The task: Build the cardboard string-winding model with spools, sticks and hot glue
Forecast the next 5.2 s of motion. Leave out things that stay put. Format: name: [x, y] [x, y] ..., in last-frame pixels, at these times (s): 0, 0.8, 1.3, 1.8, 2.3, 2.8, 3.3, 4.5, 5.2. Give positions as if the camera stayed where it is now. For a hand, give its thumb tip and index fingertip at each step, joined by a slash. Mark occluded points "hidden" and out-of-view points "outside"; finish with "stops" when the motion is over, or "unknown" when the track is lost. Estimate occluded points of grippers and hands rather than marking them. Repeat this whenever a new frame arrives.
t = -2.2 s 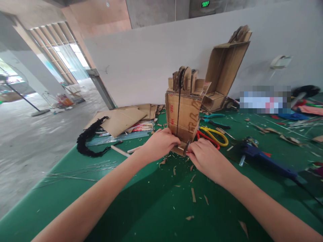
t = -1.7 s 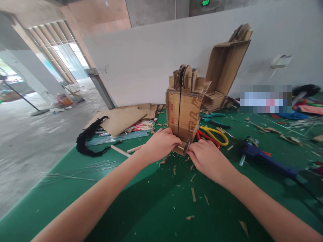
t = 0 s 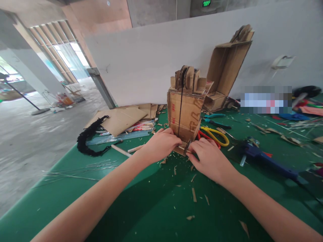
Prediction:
left hand: [177, 144]/[178, 148] [177, 144]/[178, 148] [177, 145]/[180, 148] [178, 143]/[182, 144] [177, 144]/[179, 145] [176, 144]/[177, 146] [175, 144]/[184, 141] [174, 143]/[182, 137] [174, 141]/[176, 142]

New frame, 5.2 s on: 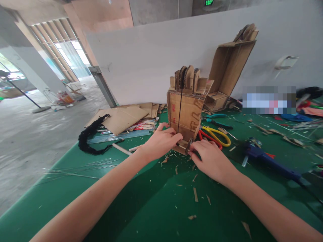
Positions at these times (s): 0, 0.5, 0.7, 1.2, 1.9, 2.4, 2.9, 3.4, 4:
black string: [180, 112] [181, 111] [180, 112] [181, 111] [170, 108] [167, 105] [167, 104] [170, 104] [171, 104]
left hand: [175, 141]/[177, 142] [173, 142]/[184, 140] [174, 141]/[181, 140] [177, 143]/[188, 135] [165, 135]/[170, 137] [164, 135]/[165, 134] [163, 135]/[167, 134] [165, 134]/[164, 135] [165, 135]/[163, 137]
right hand: [193, 151]/[192, 155] [192, 150]/[191, 153] [193, 150]/[192, 154] [192, 151]/[192, 153] [186, 157]/[182, 151] [190, 150]/[187, 145] stops

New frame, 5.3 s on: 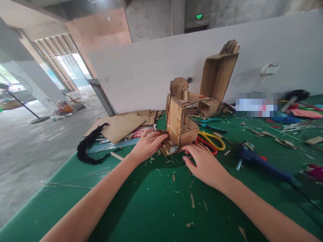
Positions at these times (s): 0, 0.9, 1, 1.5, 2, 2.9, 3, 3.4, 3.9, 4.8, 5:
blue hot glue gun: [256, 160] [256, 160] [256, 160] [256, 160] [256, 160] [256, 160] [256, 160] [256, 160] [249, 155] [251, 160] [247, 163]
left hand: [161, 142]/[167, 135] [163, 143]/[167, 139] [163, 142]/[167, 139] [162, 143]/[167, 139] [161, 144]/[167, 140] [161, 142]/[167, 135] [161, 142]/[167, 133] [162, 144]/[163, 140] [165, 147]/[166, 146] [167, 150]/[165, 150] [170, 149]/[167, 150]
right hand: [187, 156]/[182, 152] [186, 157]/[182, 153] [186, 157]/[182, 153] [186, 157]/[182, 154] [186, 158]/[182, 153] [185, 159]/[181, 155] [185, 159]/[181, 155] [186, 158]/[181, 154] [253, 158]/[249, 156] [237, 162]/[234, 149] [227, 164]/[231, 177]

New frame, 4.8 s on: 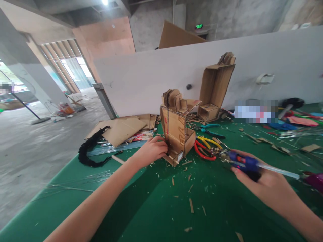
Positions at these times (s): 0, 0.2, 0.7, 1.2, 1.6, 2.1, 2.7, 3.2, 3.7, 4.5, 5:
cardboard winding model with spools: [177, 130] [175, 128] [178, 127] [178, 125] stops
black string: [168, 124] [169, 122] [175, 124] stops
blue hot glue gun: [246, 165] [242, 168] [196, 182] [189, 178] stops
left hand: [167, 154]/[165, 154] [170, 153]/[167, 154] [169, 156]/[172, 148] [168, 155]/[172, 153] stops
right hand: [234, 167]/[231, 154] [224, 169]/[228, 182] [200, 183]/[193, 174] [197, 174]/[194, 176] stops

